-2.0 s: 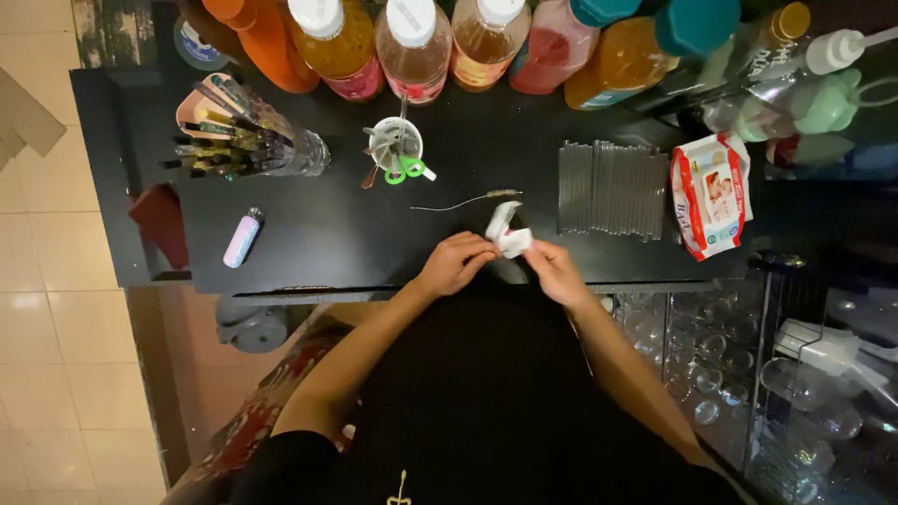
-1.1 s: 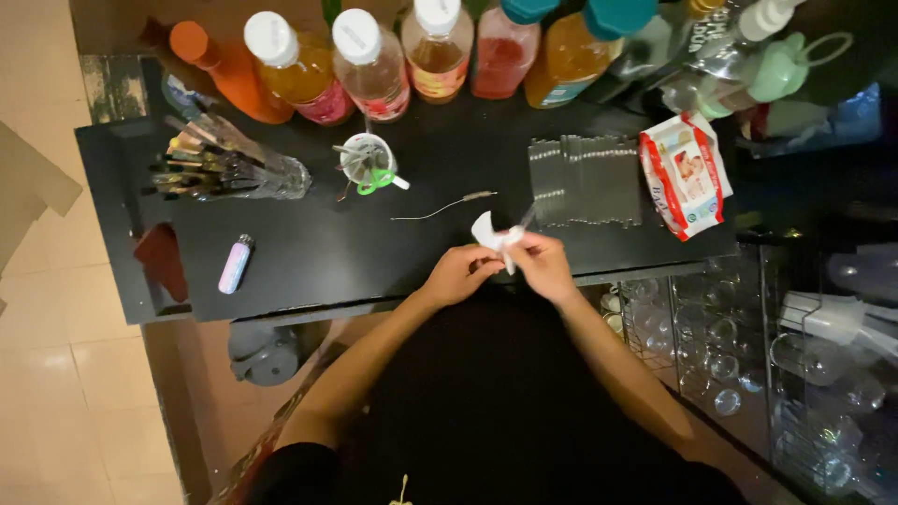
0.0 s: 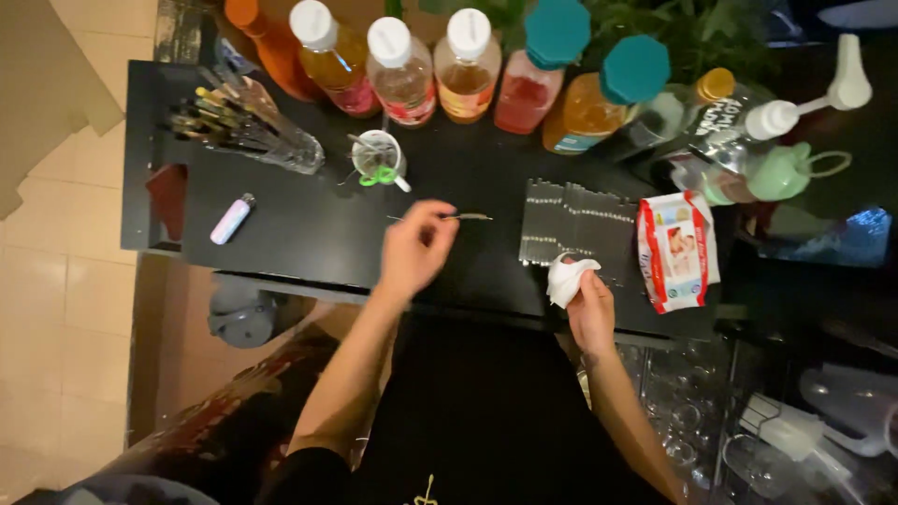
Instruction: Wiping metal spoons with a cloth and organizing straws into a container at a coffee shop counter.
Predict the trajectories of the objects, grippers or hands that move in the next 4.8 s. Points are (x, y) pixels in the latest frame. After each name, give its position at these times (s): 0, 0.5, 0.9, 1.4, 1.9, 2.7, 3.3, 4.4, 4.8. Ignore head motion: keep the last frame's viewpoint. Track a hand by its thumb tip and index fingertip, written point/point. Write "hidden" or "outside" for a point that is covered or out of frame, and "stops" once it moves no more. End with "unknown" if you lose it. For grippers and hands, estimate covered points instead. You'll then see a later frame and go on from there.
white wet wipe: (567, 279) (511, 276) (465, 293) (466, 231) (444, 249) (434, 253) (428, 244) (241, 309) (335, 235)
clear glass straw: hidden hidden (354, 146) (457, 238) hidden hidden hidden hidden (352, 216)
left hand: (452, 220)/(447, 215) (384, 133)/(374, 121) (347, 181)/(347, 174) (426, 257)/(434, 253) (436, 251)/(439, 245) (440, 261)/(450, 253) (433, 256)/(435, 249) (280, 314)/(278, 304) (328, 266)/(329, 250)
right hand: (591, 274)/(568, 263) (531, 268)/(513, 258) (497, 282)/(479, 274) (486, 234)/(474, 211) (455, 253)/(454, 242) (446, 255)/(437, 242) (438, 243)/(430, 231) (246, 291)/(228, 289) (352, 233)/(343, 222)

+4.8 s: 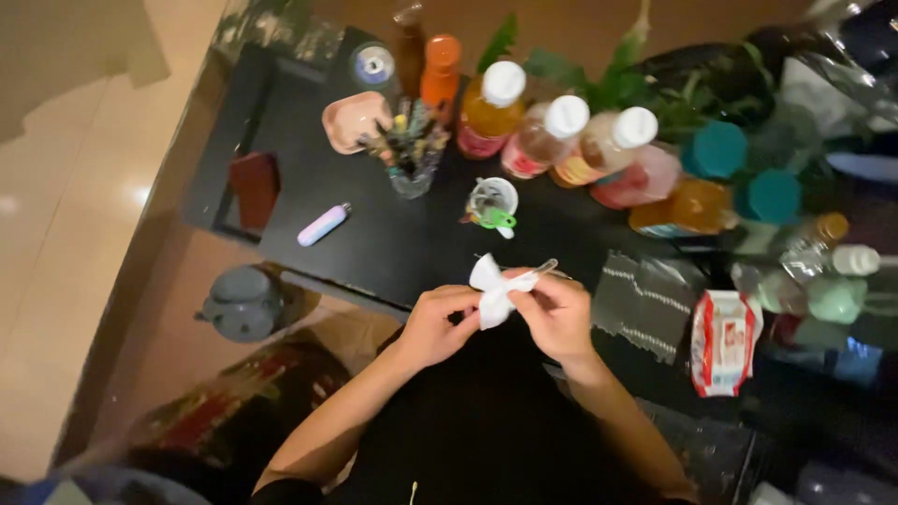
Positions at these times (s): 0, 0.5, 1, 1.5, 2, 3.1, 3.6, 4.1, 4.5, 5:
white wet wipe: (497, 290) (565, 297) (613, 310) (672, 321) (636, 339) (626, 320) (703, 334) (689, 371) (649, 359) (582, 337)
clear glass straw: (522, 278) (588, 303) (577, 317) (609, 332) (664, 340) (610, 324) (568, 321) (581, 280) stops
thin wire straw brush: (518, 267) (518, 267) (518, 267) (518, 267) (518, 267) (518, 267) (518, 267) (518, 267) (550, 274) (469, 249)
left hand: (485, 319)/(492, 304) (541, 317)/(552, 307) (552, 331)/(559, 322) (598, 347)/(601, 336) (651, 360)/(654, 351) (583, 354)/(584, 349) (561, 347)/(557, 343) (592, 318)/(575, 317) (546, 282)/(552, 274) (432, 246)/(436, 239)
right hand: (514, 293)/(509, 281) (580, 307)/(584, 293) (630, 316)/(624, 307) (690, 332)/(686, 314) (652, 352)/(650, 346) (652, 323)/(645, 309) (716, 347)/(704, 353) (730, 375)/(700, 350) (681, 354)/(654, 337) (608, 325)/(581, 317)

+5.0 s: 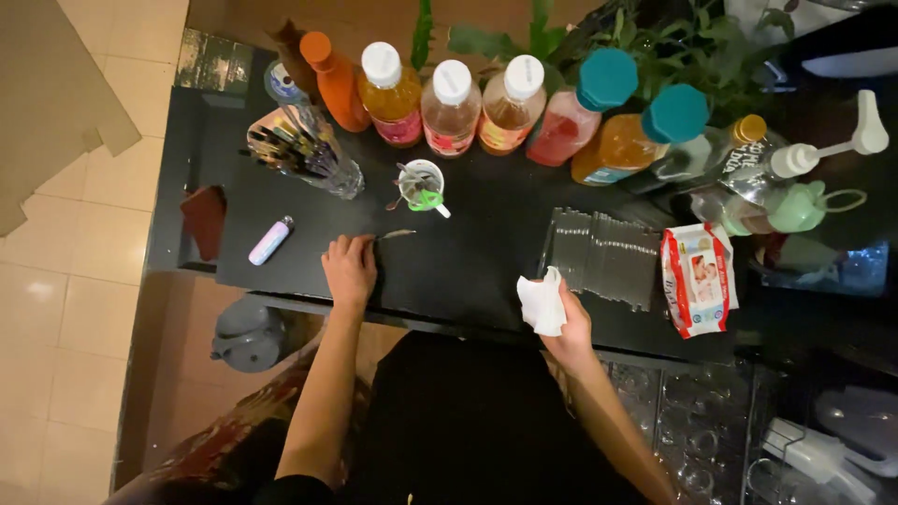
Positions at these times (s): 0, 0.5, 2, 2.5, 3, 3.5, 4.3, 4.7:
white wet wipe: (542, 302) (527, 305) (475, 277) (459, 289) (463, 276) (459, 275) (476, 269) (473, 289)
left hand: (372, 245)/(374, 238) (386, 200)/(388, 220) (459, 307)/(456, 302) (472, 286)/(478, 274) (467, 279)/(473, 270) (465, 278)/(470, 268) (467, 274)/(471, 264) (467, 274)/(476, 264)
right hand: (565, 284)/(536, 282) (549, 288)/(525, 278) (479, 276)/(482, 265) (462, 299)/(463, 273) (470, 279)/(465, 268) (463, 280)/(463, 274) (485, 281)/(481, 267) (472, 282)/(471, 269)

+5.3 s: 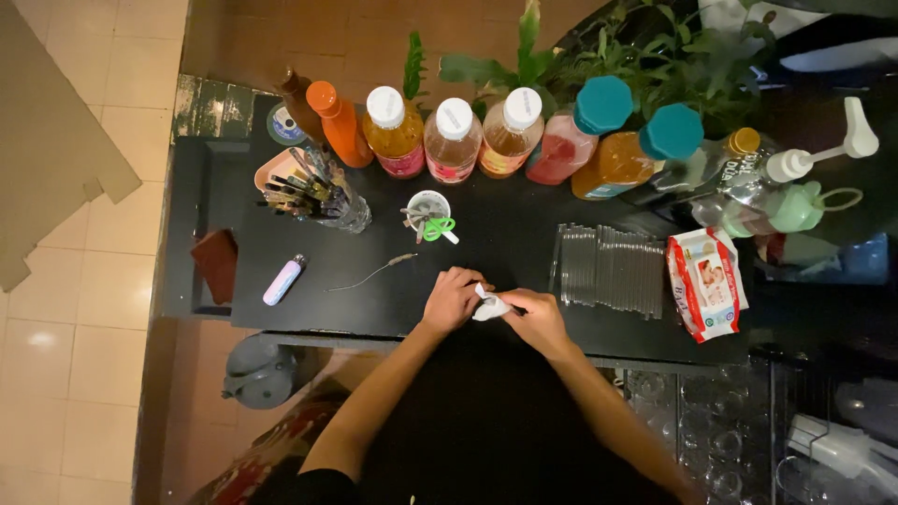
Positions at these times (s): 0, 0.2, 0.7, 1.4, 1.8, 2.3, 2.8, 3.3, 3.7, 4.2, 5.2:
white wet wipe: (490, 304) (484, 295) (483, 290) (499, 287) (503, 272) (534, 273) (548, 279) (588, 294) (566, 299) (533, 300) (519, 254)
long metal spoon: hidden hidden hidden hidden (487, 282) (515, 279) (530, 277) (532, 251) (512, 253) stops
long metal spoon: hidden hidden hidden hidden hidden hidden hidden hidden hidden (421, 230) (519, 263)
left hand: (483, 297)/(489, 290) (478, 300)/(487, 288) (476, 299)/(483, 288) (477, 295)/(484, 287) (477, 293)/(488, 273) (491, 292)/(490, 292) (504, 290)/(499, 298) (510, 269)/(502, 276) (442, 241)/(429, 230) (416, 236)/(419, 233) (496, 301)/(504, 299)
right hand: (500, 304)/(496, 294) (496, 299)/(482, 283) (489, 296)/(487, 283) (502, 286)/(497, 280) (511, 275)/(505, 262) (536, 276)/(538, 265) (554, 278)/(553, 269) (609, 293)/(590, 288) (588, 292)/(562, 290) (541, 290)/(536, 286) (541, 253)/(525, 241)

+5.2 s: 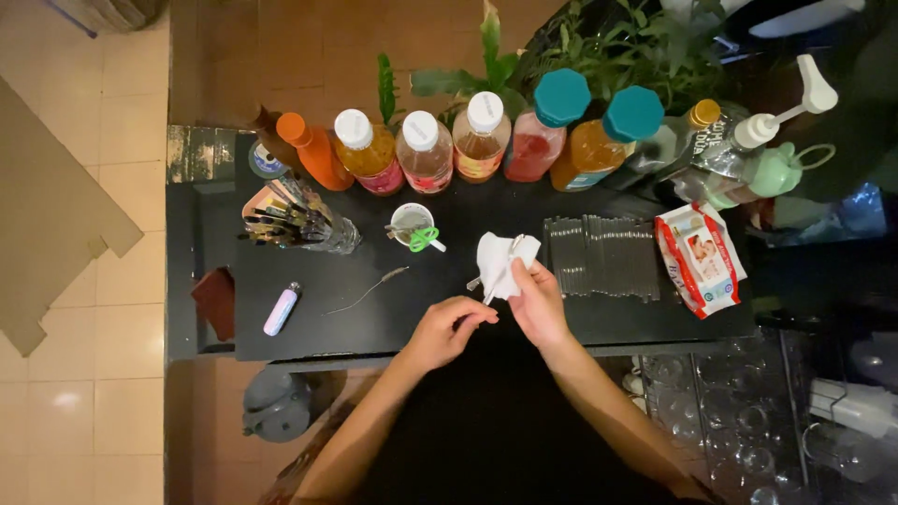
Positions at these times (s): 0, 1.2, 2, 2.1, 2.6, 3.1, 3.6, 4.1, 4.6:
white wet wipe: (502, 264) (483, 290) (473, 297) (467, 297) (472, 290) (479, 291) (506, 294) (529, 284) (490, 287)
long metal spoon: (502, 274) hidden hidden hidden hidden hidden (495, 306) (508, 299) (495, 272)
left hand: (482, 314)/(490, 310) (467, 303)/(469, 298) (464, 302)/(466, 297) (462, 304)/(464, 299) (464, 303)/(467, 295) (467, 302)/(466, 298) (476, 331)/(482, 337) (488, 325)/(482, 321) (491, 316)/(490, 315)
right hand: (524, 260)/(507, 251) (486, 295)/(482, 286) (473, 298)/(475, 289) (465, 303)/(467, 292) (471, 296)/(472, 289) (481, 295)/(485, 287) (525, 292)/(515, 297) (532, 270)/(525, 269) (495, 288)/(484, 290)

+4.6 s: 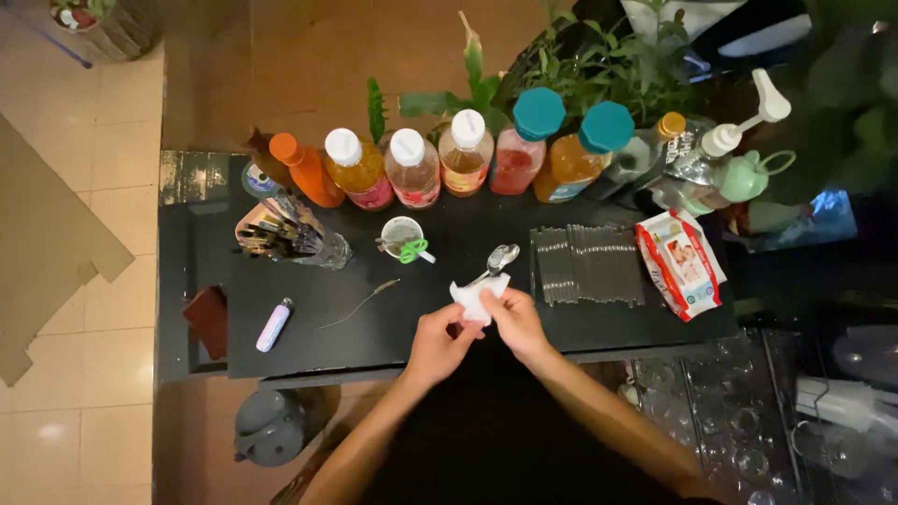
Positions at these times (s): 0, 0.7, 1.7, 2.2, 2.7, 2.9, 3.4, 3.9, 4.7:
white wet wipe: (478, 296) (527, 301) (521, 299) (517, 300) (505, 295) (498, 273) (483, 290) (463, 294) (491, 301)
long metal spoon: (483, 281) (510, 317) (464, 299) stops
long metal spoon: hidden hidden hidden (393, 246) (391, 253) (453, 279) (457, 298) (459, 312) (483, 315)
left hand: (480, 323)/(478, 323) (498, 341)/(493, 343) (410, 263)/(405, 257) (385, 237)/(373, 252) (370, 257)/(367, 276) (422, 288)/(422, 308) (436, 310)/(429, 320) (446, 325)/(457, 344) (479, 326)/(483, 337)
right hand: (483, 297)/(473, 300) (526, 295)/(522, 285) (528, 292)/(519, 289) (537, 285)/(510, 284) (527, 274)/(498, 273) (516, 260)/(494, 247) (497, 277)/(479, 260) (478, 283)/(457, 270) (499, 297)/(492, 290)

